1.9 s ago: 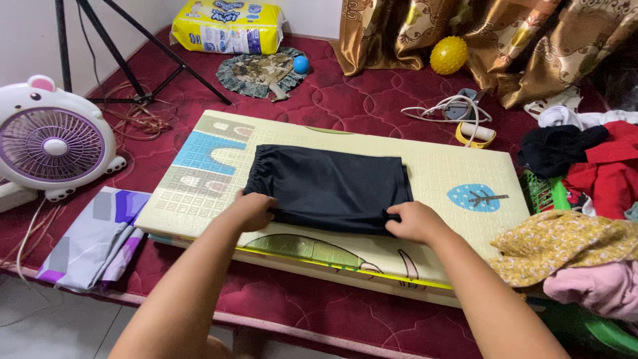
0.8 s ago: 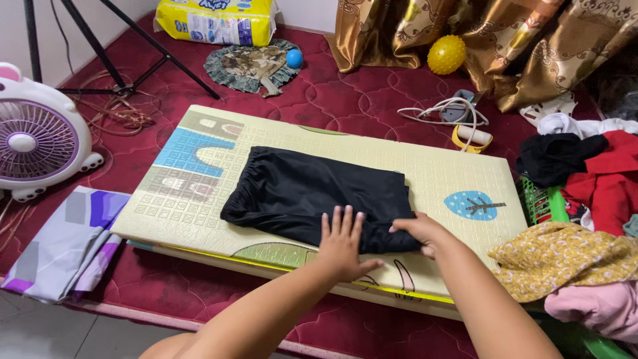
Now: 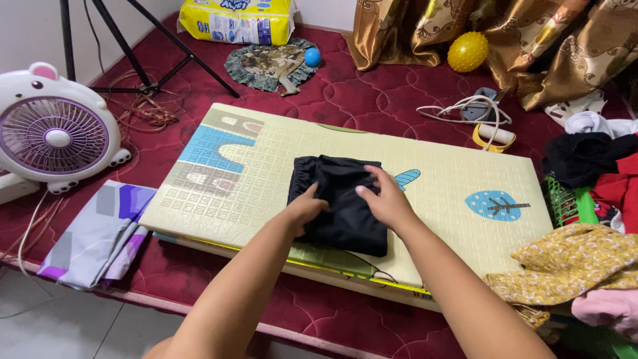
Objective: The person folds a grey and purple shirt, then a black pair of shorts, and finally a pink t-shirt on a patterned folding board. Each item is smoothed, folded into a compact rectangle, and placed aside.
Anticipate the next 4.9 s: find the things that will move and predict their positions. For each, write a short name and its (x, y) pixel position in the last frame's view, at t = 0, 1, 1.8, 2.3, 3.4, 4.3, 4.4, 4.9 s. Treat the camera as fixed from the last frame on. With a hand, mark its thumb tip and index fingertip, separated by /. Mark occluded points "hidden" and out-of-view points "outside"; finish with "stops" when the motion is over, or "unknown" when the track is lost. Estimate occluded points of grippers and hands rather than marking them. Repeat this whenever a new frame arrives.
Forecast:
black shorts: (341, 204) (336, 203) (333, 205) (332, 222) (201, 154) (337, 73) (339, 73) (315, 68)
left hand: (331, 203)/(328, 177) (319, 188)/(308, 162) (316, 201)/(291, 208) (321, 209)/(307, 218) (179, 125)/(174, 137) (271, 135)/(258, 132) (279, 138)/(268, 131) (298, 152)/(283, 130)
right hand: (358, 188)/(368, 162) (350, 221)/(365, 184) (347, 215)/(370, 177) (358, 236)/(361, 232) (269, 158)/(249, 186) (330, 71)/(344, 56) (333, 71)/(349, 54) (330, 68)/(331, 66)

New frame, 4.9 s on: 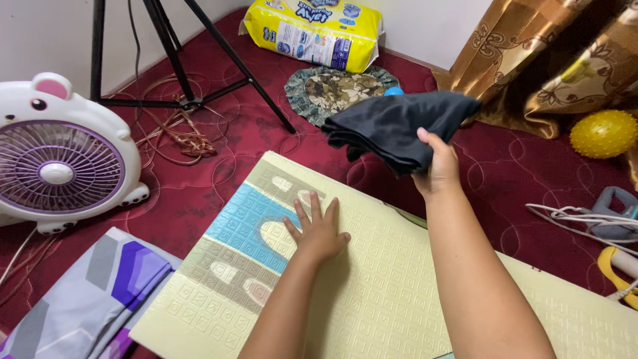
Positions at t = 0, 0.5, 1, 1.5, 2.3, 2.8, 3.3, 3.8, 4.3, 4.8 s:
black shorts: (397, 128) (376, 158) (370, 174) stops
folded grey and purple shirt: (90, 302) (90, 302) (90, 302) (95, 308) (130, 247) (150, 239) (118, 315) stops
left hand: (348, 238)/(334, 199) (348, 236)/(336, 201) (176, 230)/(161, 222) (161, 304)/(138, 266) (215, 207)/(211, 191) (174, 257)/(173, 240) (342, 343)/(343, 295) outside outside outside
right hand: (421, 135)/(419, 126) (395, 194)/(419, 171) (282, 259)/(301, 227) (282, 267)/(302, 234) (283, 271)/(301, 238) (278, 277)/(295, 242) outside/(448, 351) outside outside unknown

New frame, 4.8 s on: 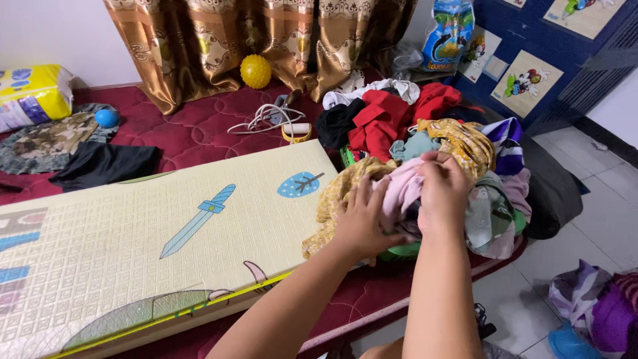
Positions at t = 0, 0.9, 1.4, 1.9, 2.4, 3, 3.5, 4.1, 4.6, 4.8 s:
pink t-shirt: (404, 189) (247, 139) (200, 186) (250, 208) (211, 216) (161, 237) (139, 242) (156, 274) (159, 242) (154, 273)
yellow floral garment: (409, 170) (404, 179) (419, 168) (429, 166) stops
left hand: (402, 242)/(384, 181) (216, 137)/(169, 100) (236, 141)/(221, 126) (269, 158)/(273, 156) (167, 225)/(170, 218) (116, 197)/(145, 192) (200, 260)/(172, 213) (179, 205)/(194, 199) (94, 185)/(113, 185) (138, 188)/(157, 189)
right hand: (423, 162)/(426, 156) (334, 208)/(344, 185) (374, 163)/(389, 146) (323, 185)/(331, 143) (282, 162)/(270, 144) (205, 216)/(216, 177) (215, 178)/(210, 179) (197, 209)/(198, 198) (285, 148)/(287, 144) (207, 213)/(213, 174)

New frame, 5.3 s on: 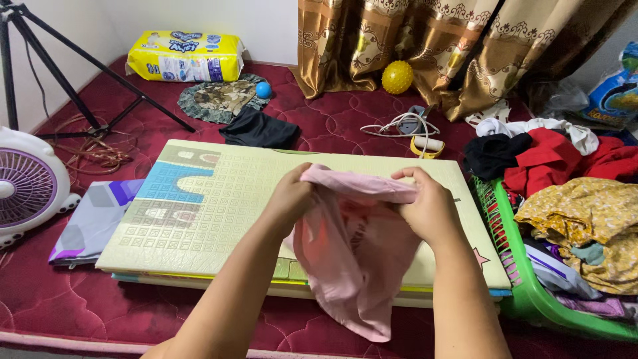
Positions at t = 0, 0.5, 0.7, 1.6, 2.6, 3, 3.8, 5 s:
pink t-shirt: (354, 244) (360, 245) (359, 242) (361, 237) (356, 244) (356, 248) (339, 245) (338, 243)
left hand: (321, 179)/(330, 171) (305, 177)/(311, 162) (317, 188)/(316, 169) (324, 179)/(327, 162) (334, 210)/(329, 181) (303, 191)/(316, 175) (326, 192)/(340, 190) (333, 193)/(333, 186)
right hand: (395, 207)/(402, 186) (396, 223)/(391, 196) (421, 204)/(410, 177) (404, 190)/(400, 165) (404, 178)/(393, 164) (396, 198)/(389, 171) (363, 199)/(354, 189) (373, 188)/(370, 195)

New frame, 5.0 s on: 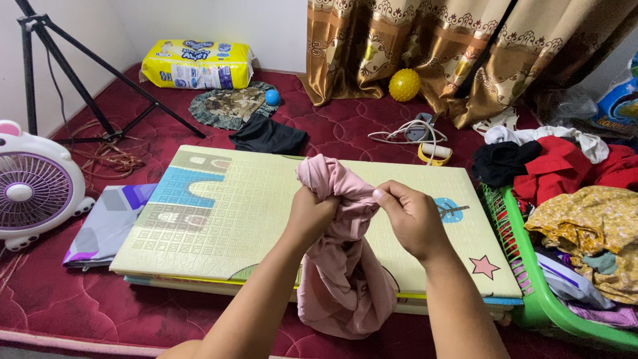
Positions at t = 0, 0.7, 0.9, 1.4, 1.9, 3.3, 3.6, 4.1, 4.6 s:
pink t-shirt: (341, 247) (344, 244) (345, 240) (341, 245) (340, 240) (346, 251) (362, 231) (360, 251) (368, 249)
left hand: (336, 197)/(337, 190) (335, 209)/(346, 193) (317, 182)/(338, 178) (352, 209)/(354, 189) (302, 199)/(304, 198) (329, 205)/(331, 181) (295, 185)/(297, 175) (348, 195)/(356, 182) (327, 189)/(340, 183)
right hand: (377, 193)/(374, 199) (424, 172)/(409, 171) (423, 176)/(401, 174) (385, 186)/(384, 188) (488, 159)/(501, 152) (391, 203)/(378, 180) (424, 183)/(415, 169) (390, 200)/(379, 189) (408, 221)/(398, 198)

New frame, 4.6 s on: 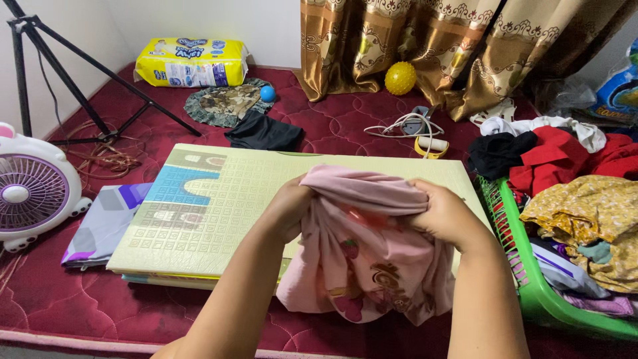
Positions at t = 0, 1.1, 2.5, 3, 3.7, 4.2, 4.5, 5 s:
pink t-shirt: (364, 244) (352, 249) (347, 244) (348, 257) (345, 254) (348, 252) (351, 250) (351, 242)
left hand: (323, 185)/(335, 179) (327, 173)/(339, 175) (290, 181)/(283, 194) (346, 189)/(355, 181) (337, 174)/(356, 187) (337, 196)/(356, 174) (348, 211)/(352, 200) (341, 191)/(344, 192)
right hand: (404, 216)/(394, 193) (373, 207)/(370, 203) (429, 167)/(426, 153) (358, 194)/(349, 171) (349, 209)/(358, 185) (380, 179)/(368, 182) (374, 180)/(365, 180) (397, 173)/(399, 167)

